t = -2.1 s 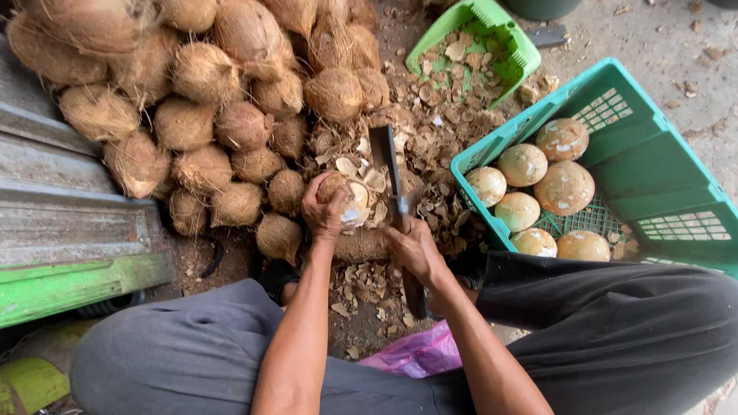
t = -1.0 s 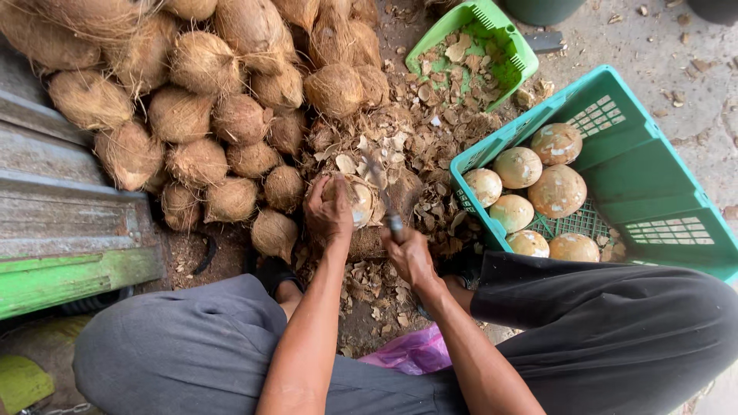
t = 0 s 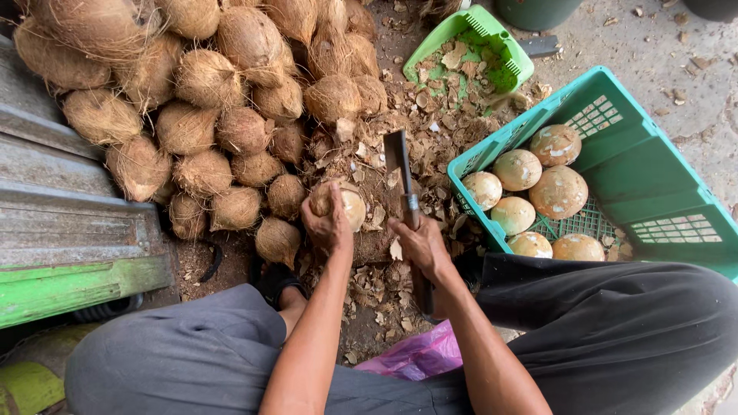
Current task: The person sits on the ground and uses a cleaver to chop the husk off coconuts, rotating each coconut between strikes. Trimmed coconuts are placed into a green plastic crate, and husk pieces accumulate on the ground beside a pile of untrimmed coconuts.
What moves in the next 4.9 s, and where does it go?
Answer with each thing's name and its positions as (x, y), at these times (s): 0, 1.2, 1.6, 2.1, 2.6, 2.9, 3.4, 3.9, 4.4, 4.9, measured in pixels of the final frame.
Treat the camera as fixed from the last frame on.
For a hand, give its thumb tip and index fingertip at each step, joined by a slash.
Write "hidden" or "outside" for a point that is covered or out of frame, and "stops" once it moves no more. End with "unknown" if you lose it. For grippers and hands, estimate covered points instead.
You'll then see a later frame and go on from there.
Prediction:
steel cleaver with long handle: (409, 199) (398, 219) (378, 218) (388, 212) (382, 217) (388, 216) (379, 221) (386, 223) (381, 228) (402, 207)
left hand: (332, 186)/(311, 197) (331, 181)/(334, 189) (333, 180)/(335, 187) (334, 180)/(336, 188) (328, 183)/(336, 179) (328, 188)/(319, 190) (335, 194)/(320, 189) (331, 196)/(322, 189) (331, 192)/(321, 190) (340, 184)/(327, 187)
right hand: (392, 222)/(400, 233) (375, 228)/(390, 248) (374, 233)/(382, 249) (379, 229)/(388, 244) (376, 233)/(387, 250) (378, 235)/(392, 254) (376, 242)/(385, 254) (386, 249)/(394, 252) (378, 249)/(380, 258) (392, 234)/(401, 237)

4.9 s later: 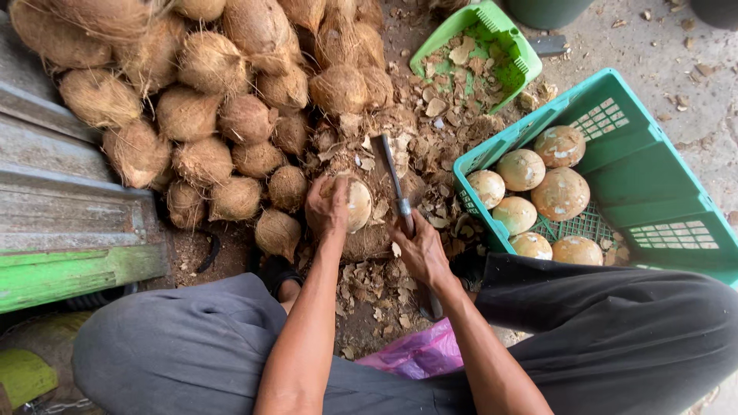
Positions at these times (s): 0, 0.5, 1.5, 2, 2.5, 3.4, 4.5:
steel cleaver with long handle: (402, 203) (406, 205) (410, 208) (389, 215) (376, 225) (394, 212) (405, 214)
left hand: (341, 178)/(328, 180) (333, 180)/(336, 192) (333, 181)/(327, 189) (319, 178)/(327, 193) (321, 175)/(328, 194) (337, 179)/(325, 194) (333, 177)/(318, 194)
right hand: (392, 230)/(400, 233) (390, 226)/(394, 241) (389, 231)/(395, 243) (387, 236)/(397, 251) (392, 239)/(394, 241) (385, 238)/(393, 252) (384, 234)/(391, 246)

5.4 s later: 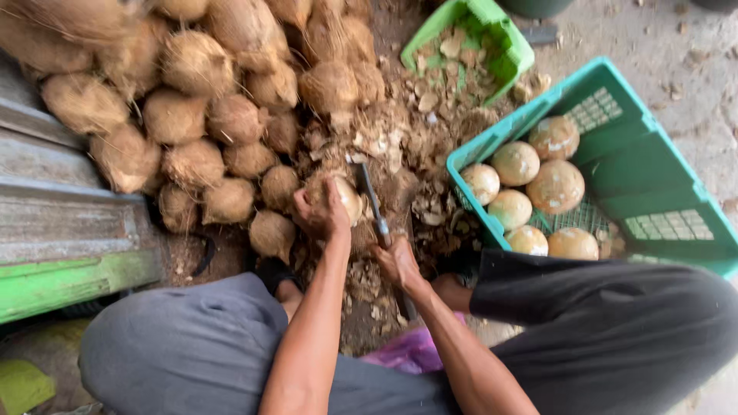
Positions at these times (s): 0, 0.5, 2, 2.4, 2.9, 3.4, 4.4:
partly shelled coconut: (338, 201) (339, 203) (337, 209) (339, 205) (336, 204) (323, 202) (335, 207)
steel cleaver with long handle: (379, 221) (402, 207) (374, 225) (378, 221) (377, 221) (379, 217) (363, 230)
left hand: (330, 177)/(310, 192) (325, 176)/(317, 179) (328, 183)/(321, 190) (328, 179)/(320, 184) (329, 173)/(314, 183) (324, 178)/(304, 180) (302, 170)/(310, 181)
right hand: (370, 244)/(386, 259) (382, 230)/(391, 244) (367, 241)/(376, 254) (369, 237)/(375, 249) (367, 245)/(378, 258) (378, 238)/(385, 247) (370, 246)/(376, 257)

